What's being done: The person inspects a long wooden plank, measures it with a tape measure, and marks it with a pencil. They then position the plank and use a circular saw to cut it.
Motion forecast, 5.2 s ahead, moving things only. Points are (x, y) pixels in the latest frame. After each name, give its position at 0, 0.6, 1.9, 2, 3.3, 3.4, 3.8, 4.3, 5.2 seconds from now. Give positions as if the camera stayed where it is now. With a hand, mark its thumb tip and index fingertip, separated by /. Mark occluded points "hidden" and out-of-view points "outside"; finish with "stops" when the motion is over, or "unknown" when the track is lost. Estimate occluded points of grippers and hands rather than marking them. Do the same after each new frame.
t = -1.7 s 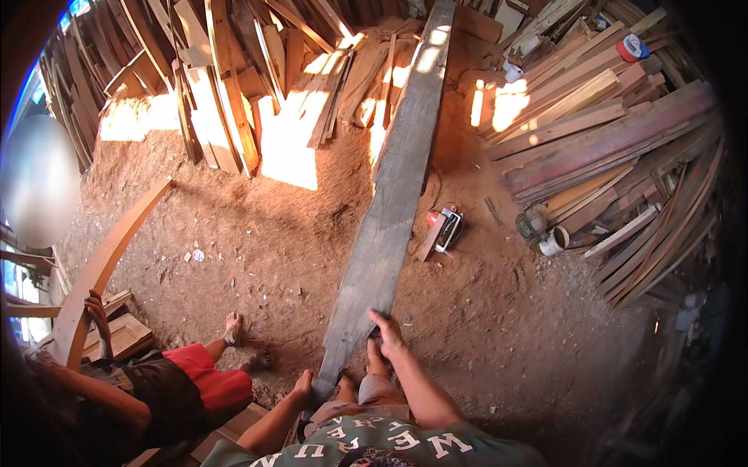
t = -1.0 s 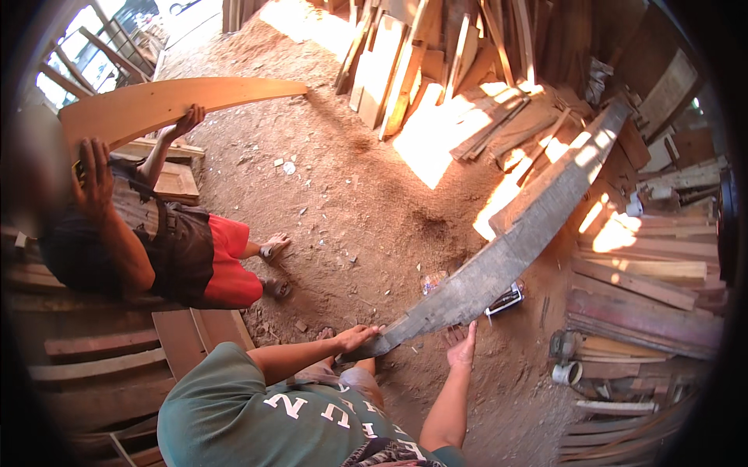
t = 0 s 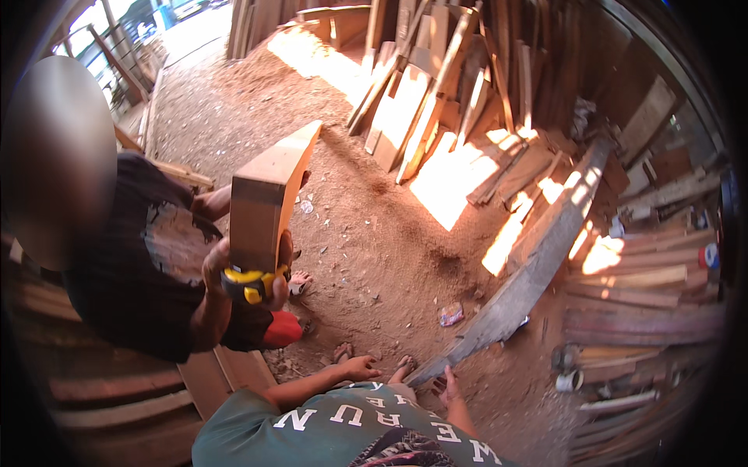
long grey wooden plank: (543, 257) (539, 269) (546, 263) (543, 265) (518, 294) (520, 292) (524, 293) (498, 324) (500, 320)
left hand: (380, 374)/(373, 361) (385, 376)/(378, 363) (417, 387)/(416, 367) (418, 389)/(418, 371) (439, 388)/(425, 369) (440, 387)/(424, 368) (436, 389)/(425, 365) (445, 389)/(426, 365) (437, 388)/(431, 364)
right hand: (447, 367)/(443, 369) (438, 370)/(428, 372) (498, 328)/(497, 327) (499, 329)/(500, 329) (450, 409)/(460, 403) (442, 421)/(446, 415) (458, 435)/(464, 421) (461, 443)/(464, 429) (455, 446)/(459, 432)

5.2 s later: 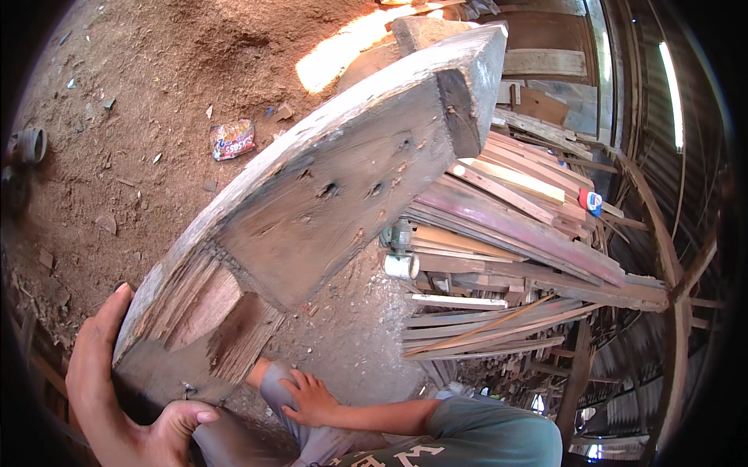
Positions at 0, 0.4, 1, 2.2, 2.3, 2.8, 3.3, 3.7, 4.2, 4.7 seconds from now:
long grey wooden plank: (450, 99) (440, 90) (430, 78) (475, 78) (484, 81) (468, 89) (415, 63) (414, 67) (476, 55) (544, 81)
left hand: (195, 402)/(131, 294) (190, 399)/(131, 293) (183, 371)/(124, 282) (211, 380)/(138, 328) (221, 391)/(148, 344) (190, 409)/(153, 345) (81, 334)/(66, 259) (88, 336)/(60, 237) (71, 351)/(31, 220) (328, 313)/(335, 187)
right hand: (288, 406)/(283, 377) (288, 404)/(283, 376) (239, 356)/(240, 309) (413, 124)/(433, 149) (420, 139)/(420, 158) (435, 151)/(388, 151) (385, 100)/(341, 109) (387, 130)/(342, 144) (292, 392)/(290, 392) (317, 355)/(313, 352)

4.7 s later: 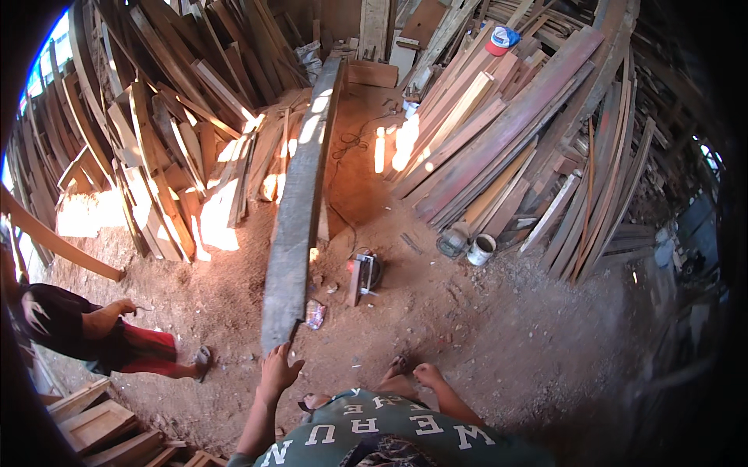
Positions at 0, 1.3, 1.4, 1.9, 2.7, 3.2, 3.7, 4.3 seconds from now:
long grey wooden plank: (299, 204) (255, 247) stops
left hand: (303, 363)/(286, 342) (408, 243)/(397, 244) (401, 242)/(387, 244) (413, 268)/(412, 279) (400, 210)/(407, 227) (375, 160)/(368, 168) (364, 115)/(355, 120) (361, 93)/(355, 98)
right hand: (411, 371)/(412, 371) (487, 269)/(486, 270) (482, 257)/(481, 258) (436, 190)/(435, 192) (449, 192)/(447, 194) (436, 173)/(437, 175) (413, 151)/(413, 156) (404, 102)/(404, 104)

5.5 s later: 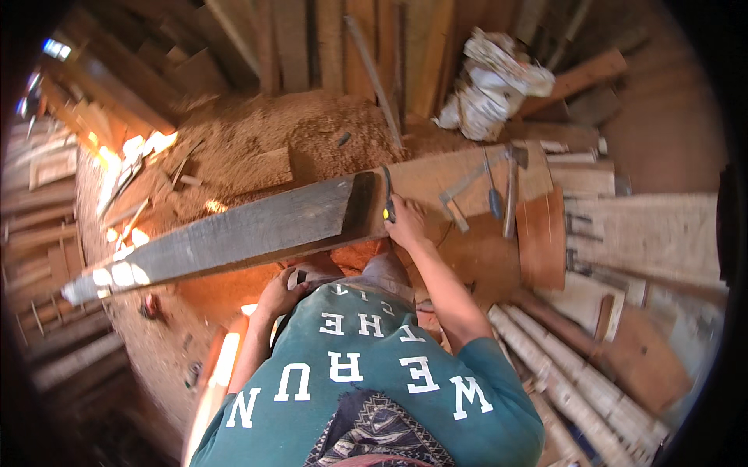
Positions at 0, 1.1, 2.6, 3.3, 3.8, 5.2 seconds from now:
yellow and black tape measure: (389, 212) (244, 322) (115, 281) (113, 280) (130, 278) (274, 239)
left hand: (305, 284)/(293, 266) (181, 371)/(182, 373) (158, 314)/(163, 316) (125, 314)/(127, 312) unknown
right hand: (388, 223)/(396, 196) (259, 330)/(246, 315) (120, 282)/(120, 276) (116, 282)/(117, 272) (135, 280)/(136, 271) (283, 255)/(273, 233)

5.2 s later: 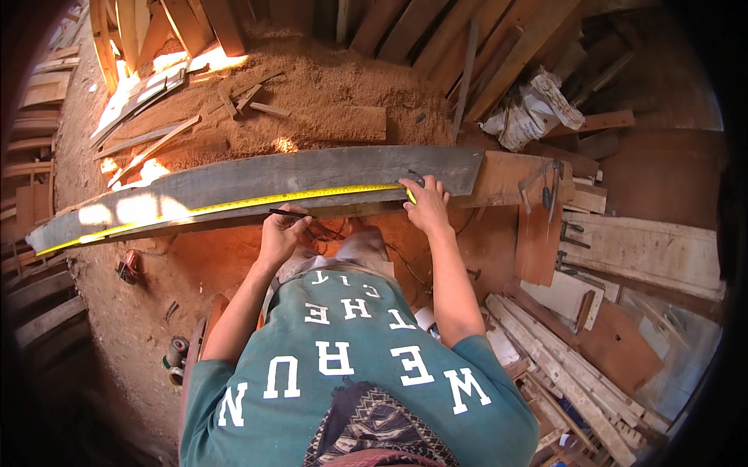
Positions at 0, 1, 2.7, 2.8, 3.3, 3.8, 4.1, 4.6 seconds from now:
dark pencil: (289, 214) (339, 212) (350, 209) (352, 205) (355, 211) (355, 218) (349, 223) (353, 211)
left hand: (308, 218)/(306, 215) (348, 206)/(343, 201) (358, 201)/(355, 196) (359, 201)/(356, 196) (361, 203)/(358, 203) (361, 212)/(356, 210) (359, 214)/(355, 211) (359, 204)/(355, 204)
right hand: (409, 205)/(405, 182) (422, 204)/(413, 180) stops

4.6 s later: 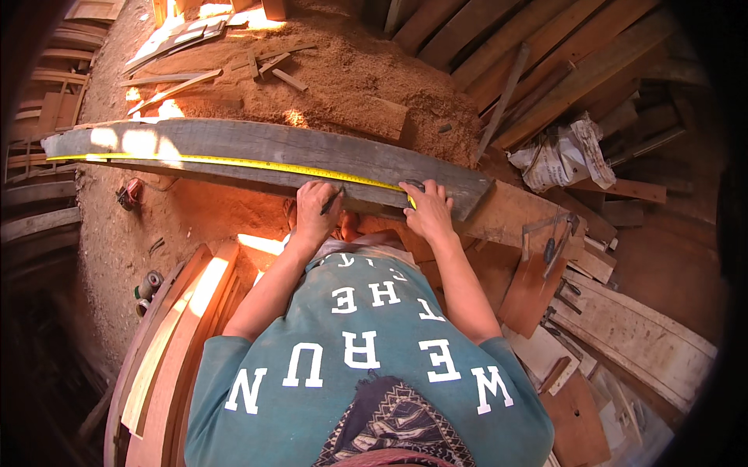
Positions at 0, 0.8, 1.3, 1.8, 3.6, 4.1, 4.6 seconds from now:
long grey wooden plank: (234, 148) (234, 148) (234, 148) (234, 148) (234, 148) (254, 161) (259, 199)
yellow and black tape measure: (413, 193) (371, 211) (388, 228) (508, 223) (509, 236) hidden hidden
dark pencil: (331, 201) (251, 264) (246, 262) (248, 236) hidden hidden hidden
left hand: (340, 196)/(335, 194) (262, 254)/(265, 255) (257, 251)/(261, 251) (258, 228)/(261, 227) (411, 252)/(401, 247) (440, 212)/(416, 213) (429, 253)/(427, 242)
right hand: (410, 213)/(406, 186) (370, 229)/(362, 202) (382, 245)/(382, 213) (492, 220)/(510, 212) unknown

